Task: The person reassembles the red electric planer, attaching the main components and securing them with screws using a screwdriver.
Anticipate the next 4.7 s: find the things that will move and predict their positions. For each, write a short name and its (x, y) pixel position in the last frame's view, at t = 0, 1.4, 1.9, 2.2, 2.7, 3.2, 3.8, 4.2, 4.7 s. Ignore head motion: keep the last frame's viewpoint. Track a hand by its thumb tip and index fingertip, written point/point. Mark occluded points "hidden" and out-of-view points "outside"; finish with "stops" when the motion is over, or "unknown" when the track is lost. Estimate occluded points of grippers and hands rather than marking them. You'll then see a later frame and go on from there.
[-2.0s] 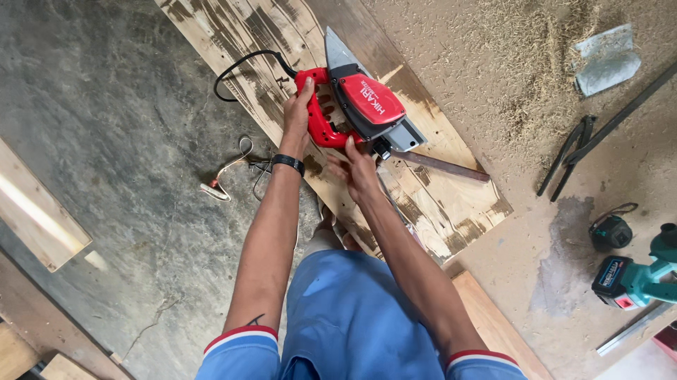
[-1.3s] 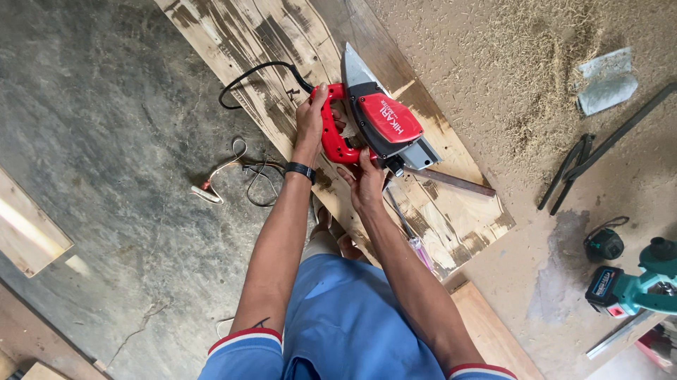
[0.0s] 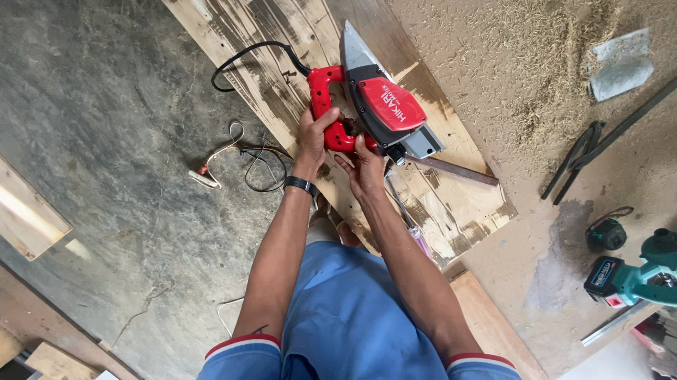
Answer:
red plastic handle cover: (325, 114) (323, 118) (326, 119) (324, 121) (322, 114) (331, 110) (336, 107) (363, 116) (431, 175)
left hand: (340, 108)/(332, 103) (312, 69)/(318, 87) (310, 71)/(308, 88) (316, 76)/(312, 89) (305, 103)/(328, 99) (304, 91)/(332, 94) (326, 86)/(336, 100) (325, 137)/(303, 114) (332, 144)/(326, 133)
right hand: (358, 133)/(359, 131) (355, 137)/(356, 135) (362, 134)/(359, 134) (347, 145)/(341, 156) (331, 150)/(330, 112) (340, 138)/(341, 99) (347, 144)/(351, 105) (372, 155)/(380, 110) (433, 214)/(444, 173)

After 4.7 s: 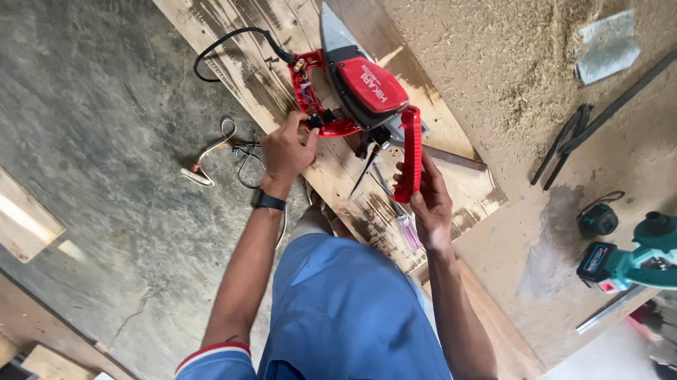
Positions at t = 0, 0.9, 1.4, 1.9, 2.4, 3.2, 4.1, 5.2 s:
red plastic handle cover: (411, 154) (445, 206) (420, 204) stops
left hand: (316, 129)/(309, 118) (315, 134)/(317, 130) (318, 134)/(301, 112) (310, 129)/(303, 124) (311, 128)/(308, 124) (314, 124)/(310, 118) (309, 121)/(293, 84) (307, 134)/(278, 90)
right hand: (414, 193)/(426, 153) (425, 226)/(449, 210) (414, 215)/(425, 199) (327, 121)/(326, 116) (329, 117)/(329, 114) (322, 123)/(324, 112) (426, 218)/(436, 203) (304, 90)/(309, 87)

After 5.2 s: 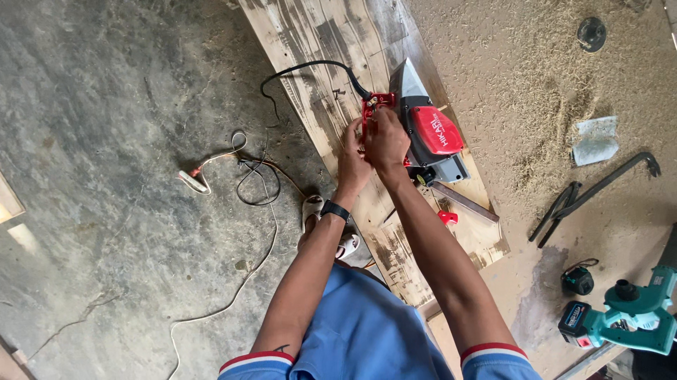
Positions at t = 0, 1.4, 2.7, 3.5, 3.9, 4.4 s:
red plastic handle cover: (446, 220) (446, 220) (446, 220) (437, 235) (441, 233) (445, 233)
left hand: (374, 156)/(362, 114) (373, 147)/(365, 109) (375, 153)/(378, 120) (372, 143)/(369, 114) (378, 150)/(378, 111) (380, 152)/(381, 116)
right hand: (368, 119)/(373, 118) (372, 125)/(374, 115) (428, 266)/(455, 255) (430, 246)/(444, 246) stops

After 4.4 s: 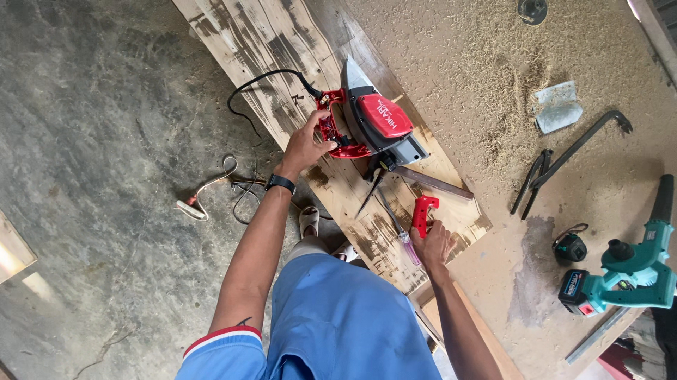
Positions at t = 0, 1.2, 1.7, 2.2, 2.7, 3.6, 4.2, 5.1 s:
red plastic handle cover: (421, 217) (383, 181) (328, 121) (325, 117) (324, 113) (330, 116) (330, 127) (328, 130)
left hand: (336, 145)/(330, 112) (333, 144)/(326, 104) (329, 139)/(322, 113) (330, 139)/(324, 114) (331, 145)/(315, 110) (328, 103)/(332, 104) (323, 97)/(324, 110) (321, 96)/(323, 116)
right hand: (410, 230)/(427, 226) (364, 203)/(390, 175) (325, 144)/(339, 119) (321, 137)/(336, 110) (319, 138)/(337, 110) (325, 143)/(339, 114) (357, 144)/(352, 149) (353, 145)/(353, 145)

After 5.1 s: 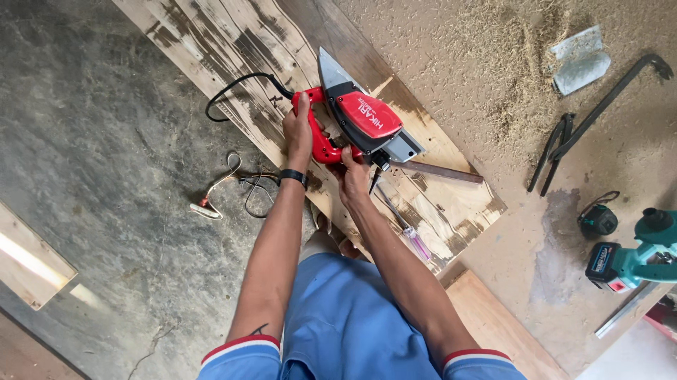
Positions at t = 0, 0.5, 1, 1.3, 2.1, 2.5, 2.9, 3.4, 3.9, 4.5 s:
wooden-handled chisel: (374, 179) (374, 179) (374, 179) (374, 179) (374, 179) (374, 179) (374, 179) (374, 179) (376, 189) (448, 195)
left hand: (301, 99)/(309, 117) (314, 117)/(312, 134) (322, 136)/(322, 149) (325, 135)/(324, 146) (322, 129)/(326, 136) (322, 131)/(326, 136) (324, 131)/(326, 136) (326, 140)/(329, 142) (277, 109)/(278, 98) (262, 93)/(263, 93)
right hand: (345, 145)/(346, 143) (347, 145)/(347, 144) (337, 145)/(343, 145) (342, 145)/(345, 144) (346, 145)/(347, 151) (345, 146)/(346, 153) (348, 148)/(346, 156) (413, 207)/(416, 198) (370, 183)/(396, 173) (436, 195)/(443, 190)

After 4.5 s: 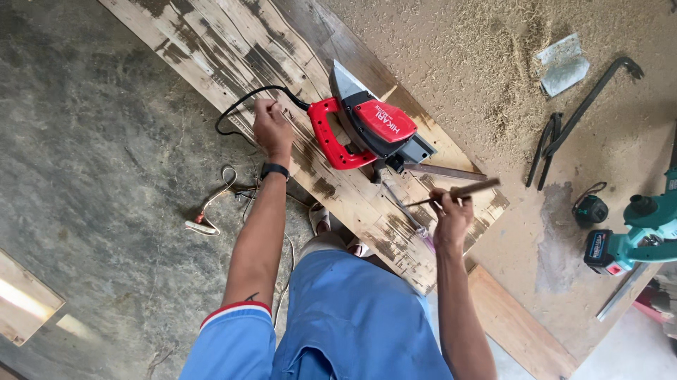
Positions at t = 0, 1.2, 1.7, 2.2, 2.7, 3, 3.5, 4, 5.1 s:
purple-handled screwdriver: (417, 227) (417, 229) (417, 231) (417, 230) (417, 230) (420, 234) (420, 237) (427, 230) (375, 193)
wooden-handled chisel: (455, 193) (462, 217) stops
small black screws: (275, 104) (327, 168) hidden hidden hidden hidden (340, 188) (354, 193) hidden
left hand: (273, 104)/(275, 104) (327, 165)/(332, 164) (357, 145)/(353, 148) (357, 142)/(353, 145) (353, 138)/(351, 144) (296, 155)/(306, 157) (340, 182)/(343, 187) (352, 182)/(350, 191) (343, 154)/(350, 153)
right hand: (447, 193)/(452, 187) (413, 244)/(424, 224) (420, 244)/(424, 228) (418, 239)/(425, 228) (419, 239)/(424, 228) (420, 249)/(425, 238) (421, 248)/(428, 233) (437, 236)/(435, 231) (411, 183)/(368, 176)

